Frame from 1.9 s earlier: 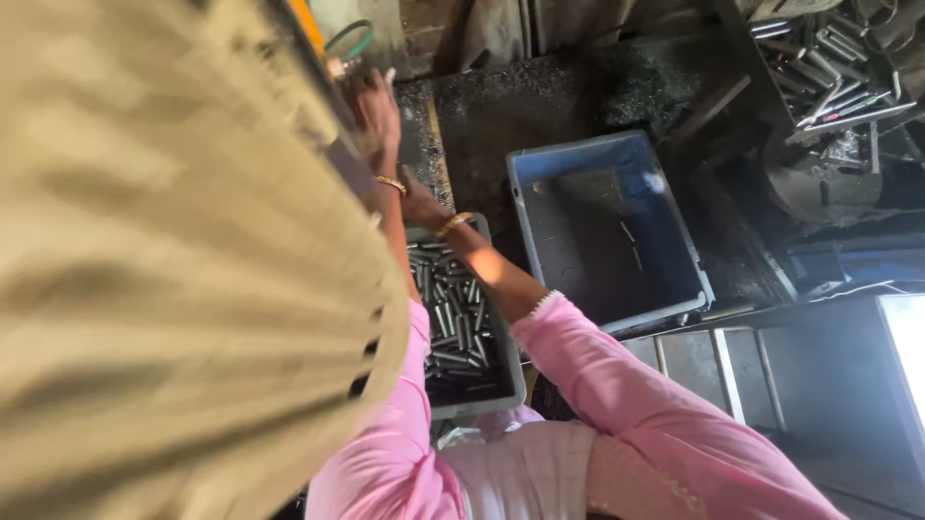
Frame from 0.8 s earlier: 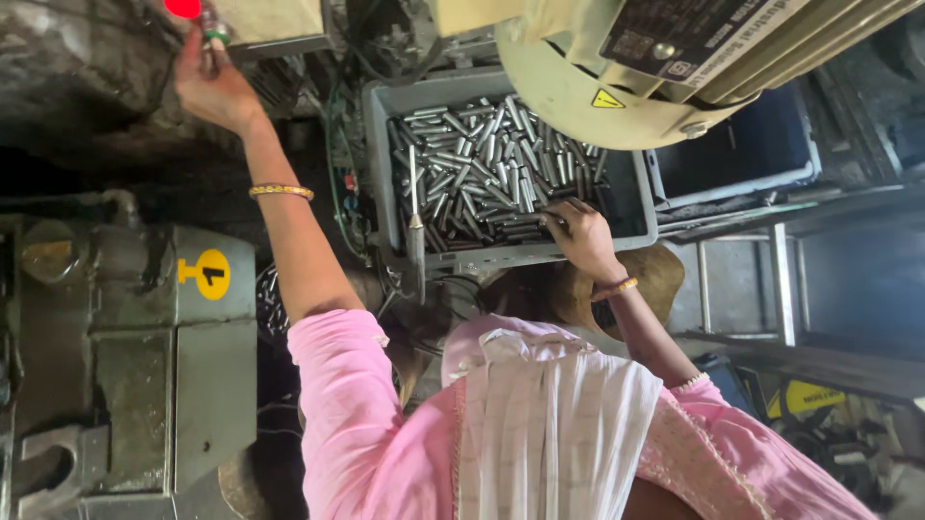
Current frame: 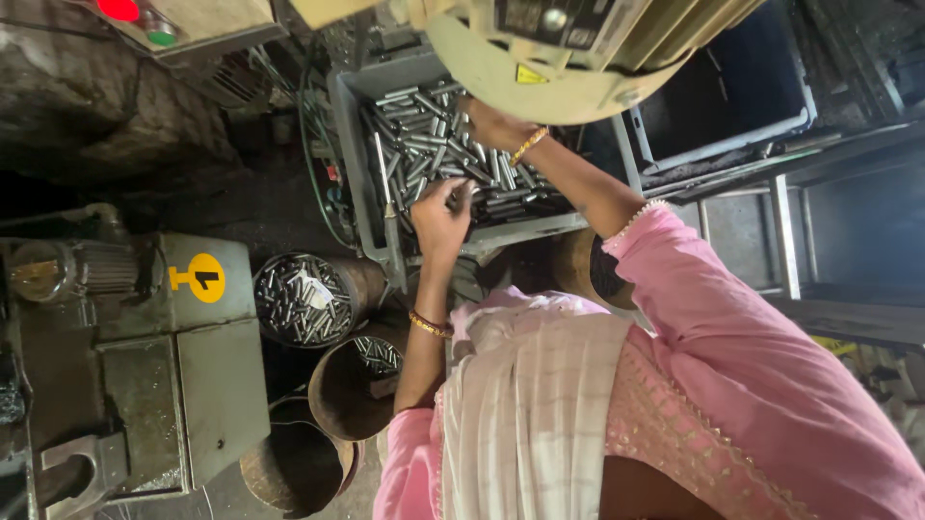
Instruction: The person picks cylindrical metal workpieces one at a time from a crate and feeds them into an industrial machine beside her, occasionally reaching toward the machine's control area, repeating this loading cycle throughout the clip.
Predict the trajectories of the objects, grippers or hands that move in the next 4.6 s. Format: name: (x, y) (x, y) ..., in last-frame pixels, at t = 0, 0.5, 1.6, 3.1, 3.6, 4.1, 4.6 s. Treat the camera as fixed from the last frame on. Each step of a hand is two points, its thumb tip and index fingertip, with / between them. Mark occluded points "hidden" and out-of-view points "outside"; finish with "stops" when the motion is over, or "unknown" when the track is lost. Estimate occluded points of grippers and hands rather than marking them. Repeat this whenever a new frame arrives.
cylindrical steel pin: hidden (489, 155) (514, 193) hidden hidden hidden hidden
left hand: (471, 183)/(464, 179) (449, 183)/(437, 191) (415, 182)/(407, 184) outside (397, 243)/(384, 233) (401, 218)/(387, 230) (423, 194)/(415, 197)
right hand: (468, 125)/(465, 109) (488, 170)/(491, 151) (507, 198)/(512, 185) outside outside outside outside

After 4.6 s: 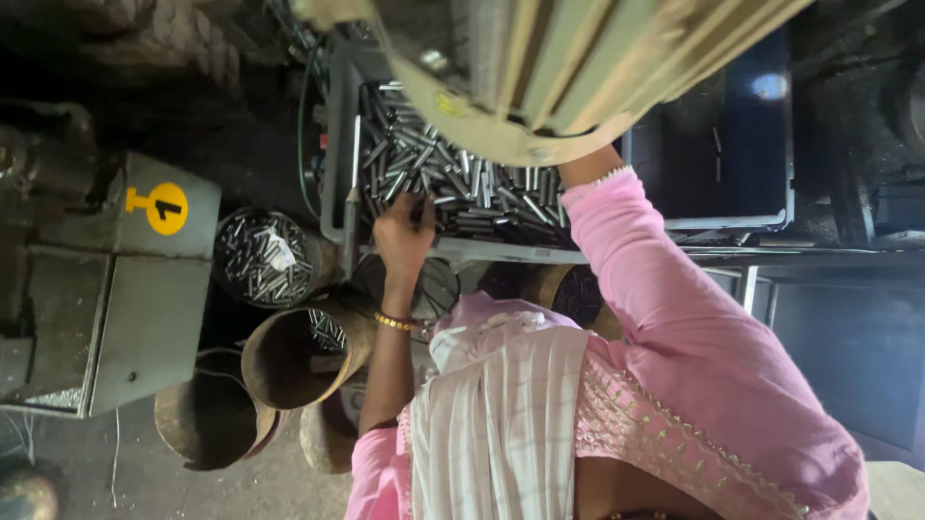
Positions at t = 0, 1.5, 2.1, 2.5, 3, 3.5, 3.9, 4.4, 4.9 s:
left hand: (429, 198)/(420, 198) (463, 206)/(450, 207) (453, 196)/(438, 200) (452, 195)/(434, 202) (449, 197)/(437, 201) (438, 197)/(422, 198) (412, 201)/(400, 206) (401, 217)/(378, 205) (392, 220)/(376, 208)
right hand: (518, 5)/outside (616, 181)/(625, 165) (522, 171)/(523, 157) (519, 130)/(525, 105) (510, 63)/(524, 37) (531, 38)/(544, 13) (512, 15)/outside outside outside

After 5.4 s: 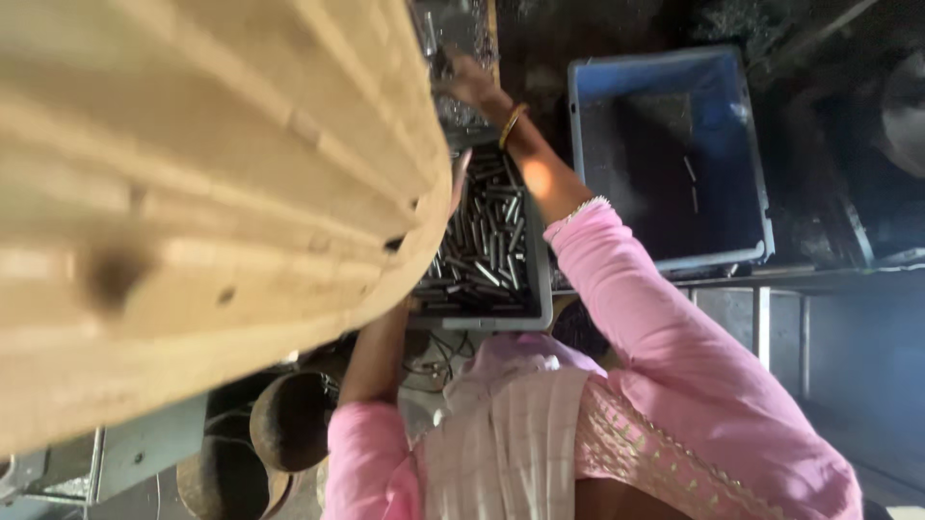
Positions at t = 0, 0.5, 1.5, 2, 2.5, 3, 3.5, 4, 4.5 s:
cylindrical steel pin: hidden hidden hidden hidden hidden hidden (522, 263) (515, 264) (509, 244)
left hand: (457, 170)/(443, 152) outside (212, 126)/(213, 129) (103, 77)/(116, 68) (433, 255)/(430, 248) (445, 250)/(440, 250) (432, 246)/(427, 246) (425, 246)/(418, 248) (415, 243)/(408, 245)
right hand: (415, 66)/(419, 33) (397, 113)/(388, 75) (532, 214)/(529, 200) (569, 237)/(568, 218) (514, 199)/(514, 180) (517, 218)/(514, 199) (516, 268)/(520, 258) (509, 267)/(513, 256) (498, 240)/(502, 236)

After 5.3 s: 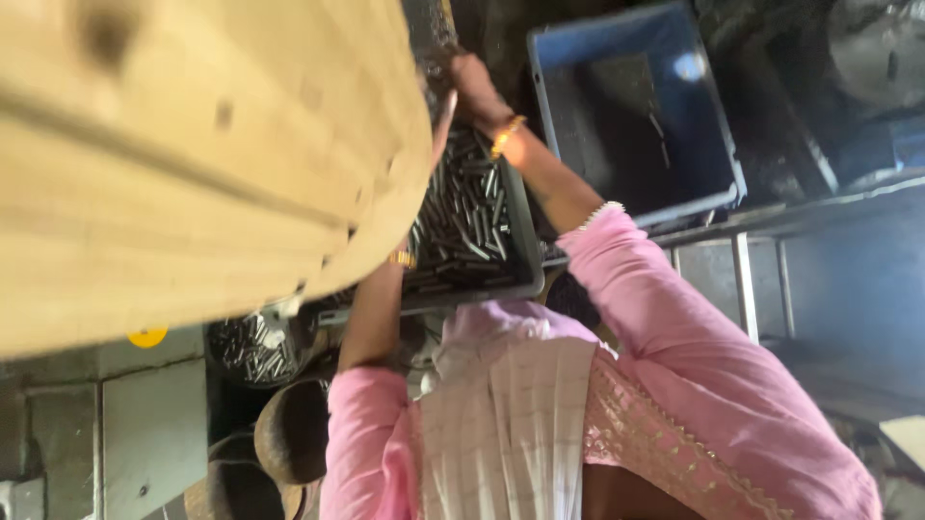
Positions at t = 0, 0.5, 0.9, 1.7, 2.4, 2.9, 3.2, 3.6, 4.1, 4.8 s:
thin metal file with dark handle: (285, 294) (285, 294) (285, 294) (285, 294) (285, 294) (285, 294) (285, 294) (314, 271) (307, 194) (287, 233)
left hand: (446, 84)/(417, 62) outside (385, 302)/(374, 290) (391, 262)/(378, 265) (401, 240)/(394, 245) (354, 330)/(249, 343) (347, 316)/(262, 296) (346, 307)/(326, 288) (350, 180)/(328, 177) (334, 274)/(299, 264)
right hand: (419, 76)/(410, 46) (384, 33)/(378, 19) (396, 9)/outside unknown

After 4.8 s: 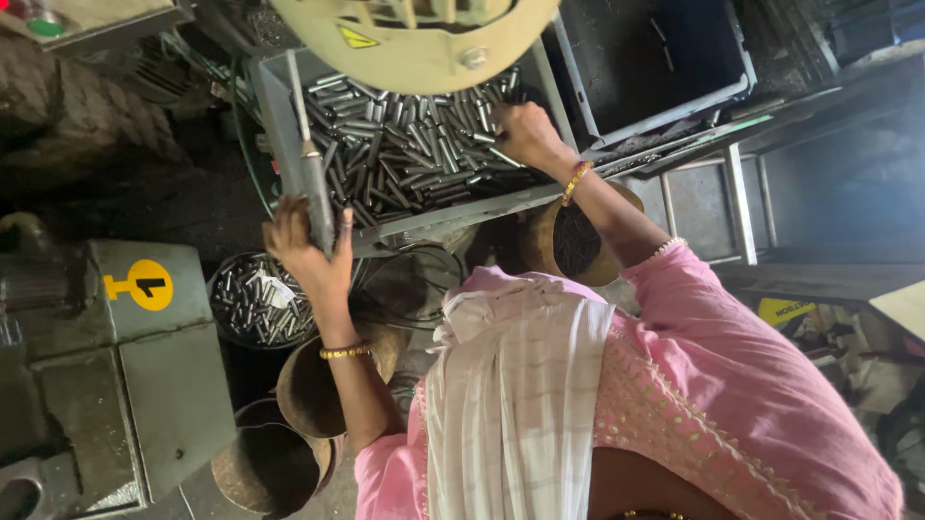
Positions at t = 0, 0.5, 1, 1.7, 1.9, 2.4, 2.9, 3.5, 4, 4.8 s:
thin metal file with dark handle: (309, 149) (306, 206) stops
left hand: (348, 210)/(309, 203) (352, 263)/(277, 246) (403, 238)/(382, 220) (392, 180)/(382, 193) (390, 183)/(382, 196) (378, 191)/(366, 203) (376, 232)/(356, 226) (381, 226)/(360, 219) outside (430, 3)/outside
right hand: (498, 138)/(495, 124) (512, 142)/(499, 129) (483, 140)/(476, 124) (417, 2)/outside outside outside outside outside outside (463, 64)/(447, 35)

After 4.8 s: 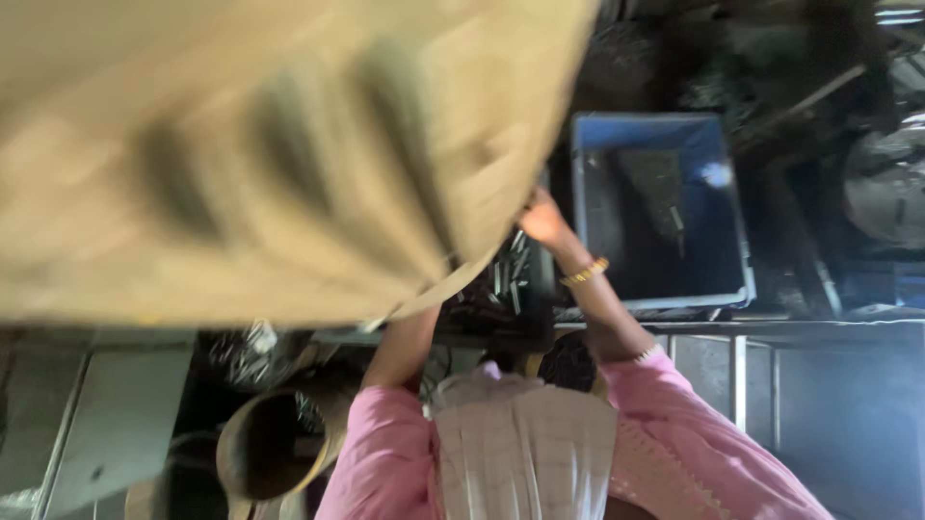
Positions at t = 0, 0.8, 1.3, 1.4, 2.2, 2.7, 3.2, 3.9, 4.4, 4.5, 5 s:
cylindrical steel pin: hidden hidden hidden hidden (498, 229) (495, 282) (499, 288) (513, 228) hidden hidden hidden
left hand: (476, 160)/(464, 138) (156, 93)/(149, 81) (253, 195)/(242, 184) (345, 271)/(340, 262) (425, 277)/(413, 281) (424, 277)/(409, 286) (406, 290)/(390, 315) (441, 279)/(427, 293) (510, 18)/(471, 21) outside/(475, 21) (459, 229)/(444, 231)
right hand: (499, 202)/(492, 176) (508, 299)/(516, 287) (518, 257)/(518, 244) (511, 235)/(509, 221) (491, 237)/(496, 218) (493, 285)/(496, 268) (496, 287)/(500, 282) (495, 216)/(500, 211) (443, 84)/(440, 88) (439, 96)/(440, 98) (459, 68)/(467, 46)

